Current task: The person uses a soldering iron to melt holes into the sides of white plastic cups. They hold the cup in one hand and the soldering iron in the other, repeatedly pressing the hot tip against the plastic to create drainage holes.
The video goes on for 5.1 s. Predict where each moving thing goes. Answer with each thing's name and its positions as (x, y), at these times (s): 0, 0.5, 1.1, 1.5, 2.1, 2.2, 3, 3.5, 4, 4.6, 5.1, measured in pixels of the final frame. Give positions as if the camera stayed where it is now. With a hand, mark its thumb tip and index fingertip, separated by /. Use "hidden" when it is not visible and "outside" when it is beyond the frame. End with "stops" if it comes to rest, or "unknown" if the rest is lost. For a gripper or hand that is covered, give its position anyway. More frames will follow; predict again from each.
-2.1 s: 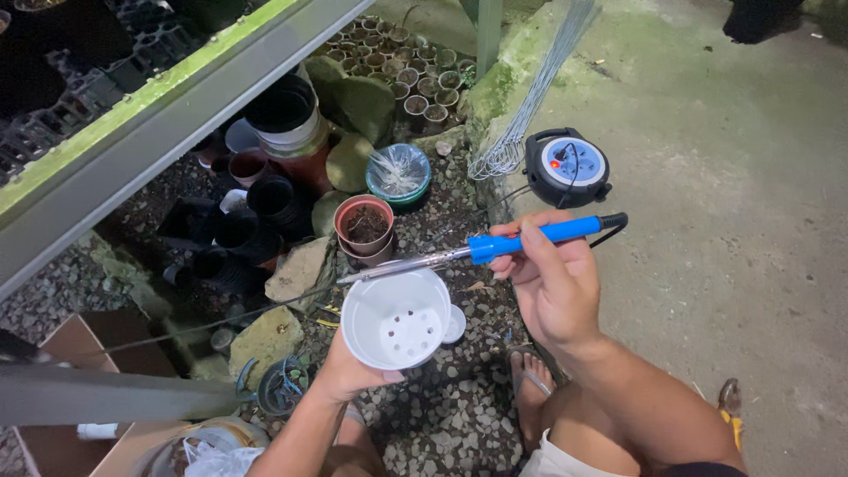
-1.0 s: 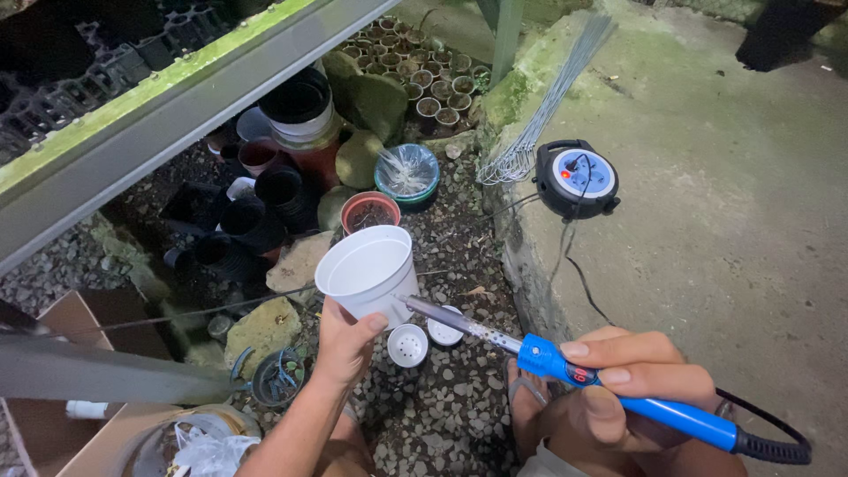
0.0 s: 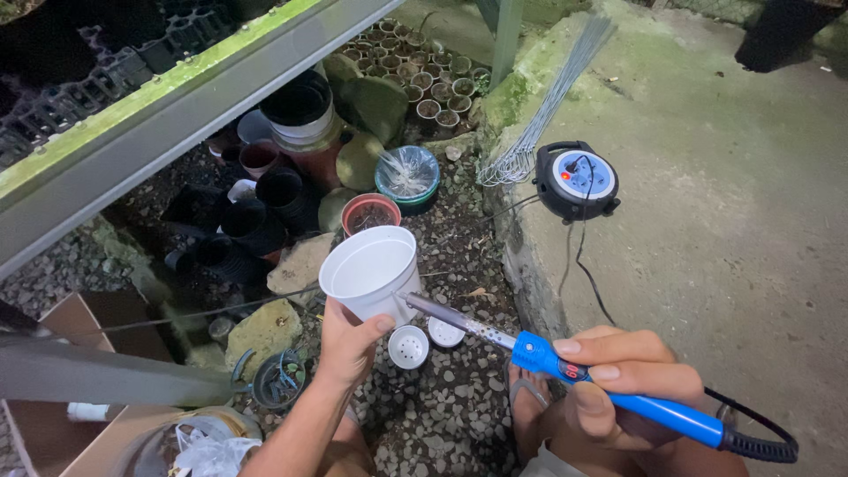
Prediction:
blue soldering iron: (563, 367) (556, 364) (553, 367) (631, 317) (566, 202) (564, 204) (565, 204) (567, 203) (563, 201) (504, 192) (486, 186)
white plastic cup: (374, 276) (371, 273) (369, 274) (363, 272) (370, 290) (368, 291) (368, 298) (363, 285) (354, 265) (196, 347) outside
left hand: (390, 319)/(366, 260) (393, 315)/(362, 257) (396, 318)/(358, 259) (372, 312)/(360, 258) (397, 343)/(352, 262) (397, 343)/(357, 264) (399, 345)/(348, 267) (397, 315)/(319, 273) (384, 297)/(315, 254) (260, 369)/(176, 350) outside
right hand: (582, 388)/(618, 367) (571, 386)/(605, 368) (566, 393)/(603, 374) (675, 327)/(699, 326) (587, 191)/(585, 193) (585, 192)/(584, 193) (588, 191)/(590, 191) (592, 190)/(591, 191) (584, 187)/(586, 188) (508, 168)/(513, 172) (508, 207)/(513, 207)

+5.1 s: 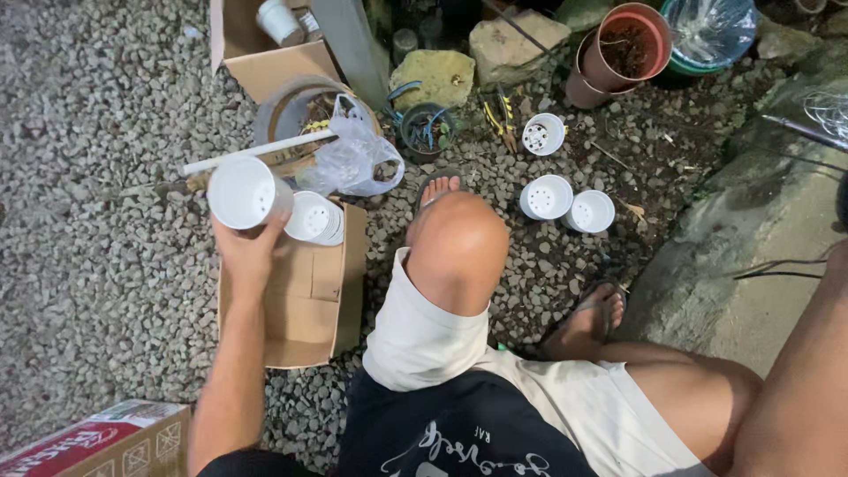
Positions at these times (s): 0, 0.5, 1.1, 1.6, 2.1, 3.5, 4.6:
blue soldering iron: (815, 133) outside outside outside outside outside outside
white plastic cup: (248, 193) (303, 219) (298, 245) hidden hidden hidden hidden
white plastic cup: (547, 197) (547, 197) (547, 197) (547, 197) (535, 224) (722, 234) (653, 109)
left hand: (288, 207)/(231, 179) (331, 222)/(241, 199) (458, 238)/(450, 236) (556, 227)/(563, 203) (555, 204)/(551, 205) (674, 246)/(692, 211) (638, 141)/(652, 75)
right hand: (805, 179)/(812, 184) outside outside outside outside outside outside

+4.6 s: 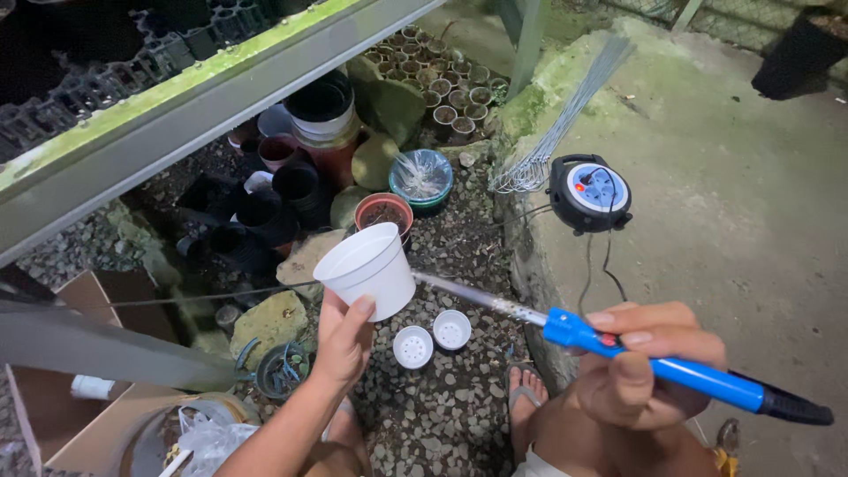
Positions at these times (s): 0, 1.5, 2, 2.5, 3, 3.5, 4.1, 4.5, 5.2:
blue soldering iron: (594, 341) (567, 364) (566, 362) (564, 361) (560, 361) (557, 358) (607, 298) (603, 267) (592, 286)
white plastic cup: (368, 273) (373, 290) (372, 289) (374, 287) (372, 287) (374, 287) (365, 276) (367, 281) (399, 288)
left hand: (368, 299)/(359, 254) (374, 326)/(368, 274) (376, 325)/(368, 273) (377, 324)/(369, 271) (378, 322)/(367, 271) (379, 322)/(367, 269) (345, 301)/(374, 255) (367, 303)/(377, 262) (404, 342)/(386, 269)
right hand: (636, 353)/(649, 336) (601, 384)/(618, 362) (596, 381)/(615, 361) (593, 378)/(615, 359) (586, 376)/(609, 357) (578, 371)/(601, 352) (647, 307)/(657, 300) (641, 265)/(644, 264) (636, 292)/(639, 288)

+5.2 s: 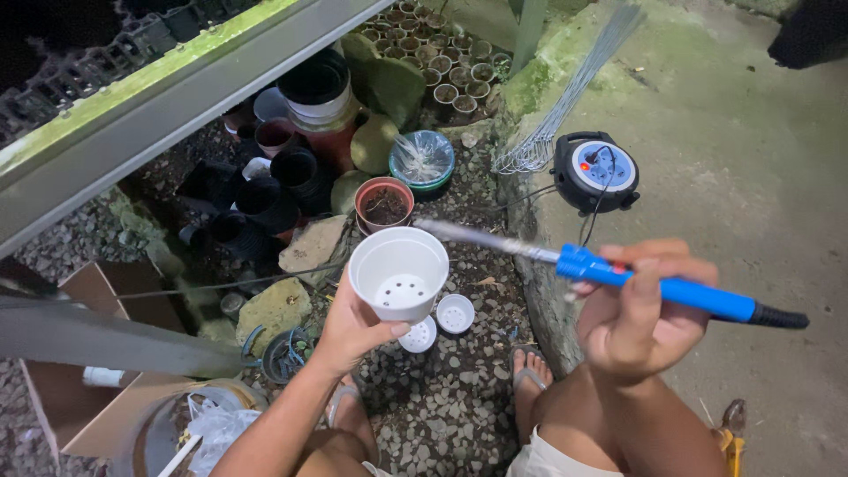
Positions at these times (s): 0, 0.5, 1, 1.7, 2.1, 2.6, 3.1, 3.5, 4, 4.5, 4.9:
blue soldering iron: (596, 270) (531, 324) (573, 363) (563, 359) (562, 357) (560, 355) (557, 350) (556, 350) (552, 346) (611, 286) (612, 238)
white plastic cup: (398, 274) (402, 286) (379, 268) stops
left hand: (403, 328)/(384, 255) (398, 339)/(395, 277) (376, 307)/(375, 253) (379, 311)/(375, 256) (380, 310)/(375, 256) (382, 309)/(370, 252) (386, 306)/(367, 248) (386, 306)/(366, 250) (386, 305)/(367, 248) (360, 292)/(379, 250) (366, 287)/(383, 250)
right hand: (643, 276)/(646, 271) (556, 343)/(569, 320) (609, 387)/(624, 369) (586, 379)/(608, 362) (587, 374)/(611, 357) (576, 375)/(604, 359) (572, 368)/(598, 351) (573, 367)/(595, 349) (568, 359)/(591, 344) (654, 292)/(666, 289) (646, 233)/(648, 235)

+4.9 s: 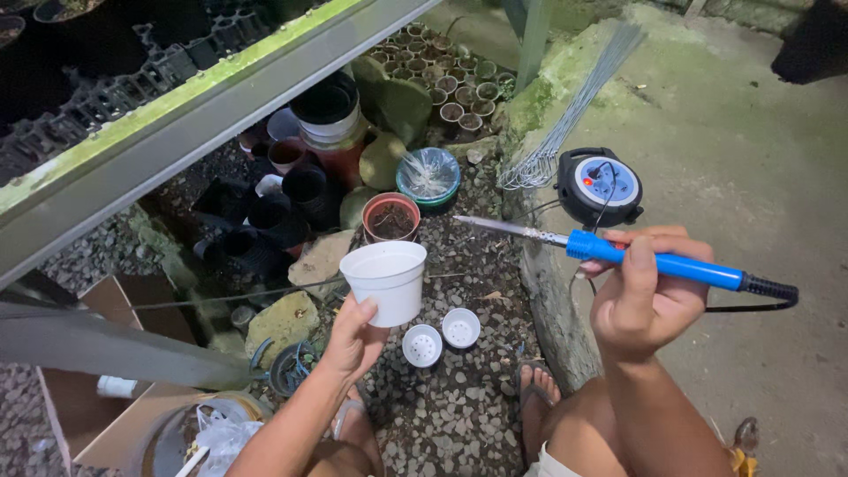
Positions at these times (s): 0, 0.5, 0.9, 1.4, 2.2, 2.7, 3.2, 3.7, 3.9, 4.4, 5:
blue soldering iron: (610, 252) (614, 242) (583, 231) (557, 244) (569, 376) (553, 371) (554, 371) (550, 367) (547, 368) (541, 365) (625, 322)
white plastic cup: (386, 282) (386, 287) (398, 317) (409, 319) (384, 274) (386, 277) (387, 277) (389, 275) (389, 273) (390, 273) (377, 268)
left hand: (372, 300)/(389, 264) (396, 330)/(391, 272) (398, 380)/(395, 301) (413, 382)/(400, 288) (397, 315)/(370, 261) (401, 319)/(371, 261) (403, 319)/(373, 260) (408, 319)/(374, 259) (408, 318)/(374, 259) (408, 316)/(374, 261) (379, 301)/(372, 258)
right hand: (643, 247)/(645, 249) (649, 235)/(645, 237) (638, 225)/(622, 219) (613, 238)/(598, 230) (610, 404)/(627, 388) (569, 400)/(597, 377) (568, 401)/(594, 379) (562, 397)/(591, 373) (559, 401)/(587, 374) (551, 394)/(579, 370) (670, 327)/(684, 323)

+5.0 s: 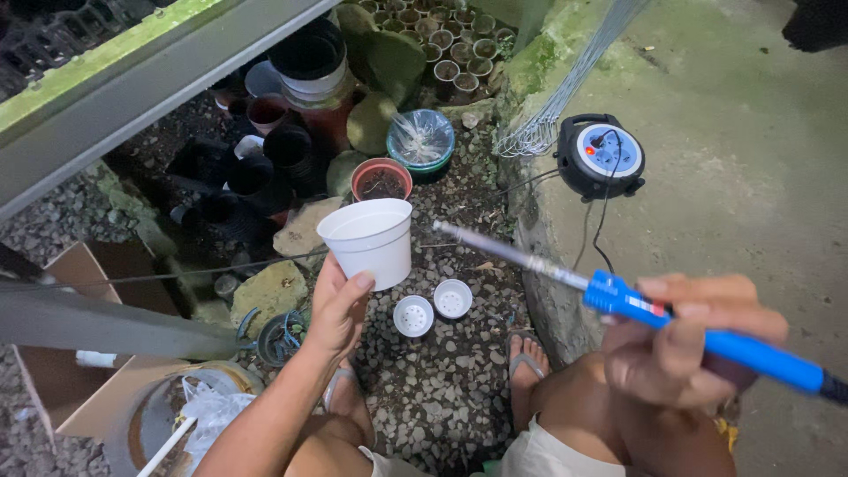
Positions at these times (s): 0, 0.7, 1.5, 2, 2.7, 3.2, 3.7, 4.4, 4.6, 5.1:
blue soldering iron: (635, 306) (578, 202) (555, 180) (550, 162) (552, 169) (493, 156) (347, 100) (336, 104) (311, 111) (351, 86)
white plastic cup: (368, 244) (357, 242) (340, 253) (110, 431) outside outside stops
left hand: (370, 276)/(361, 229) (376, 283)/(343, 223) (370, 283)/(304, 227) (202, 423)/(88, 424) outside (283, 337)/(255, 311) (417, 322)/(402, 287) (414, 333)/(395, 289) (416, 333)/(399, 293) (419, 330)/(403, 291)
right hand: (685, 314)/(697, 309) (630, 189)/(620, 187) (595, 171)/(585, 163) (579, 153)/(563, 154) (579, 155)/(567, 162) (520, 148)/(512, 142) (355, 92)/(359, 81) (343, 109)/(344, 97) (314, 125)/(307, 111) (361, 77)/(363, 69)

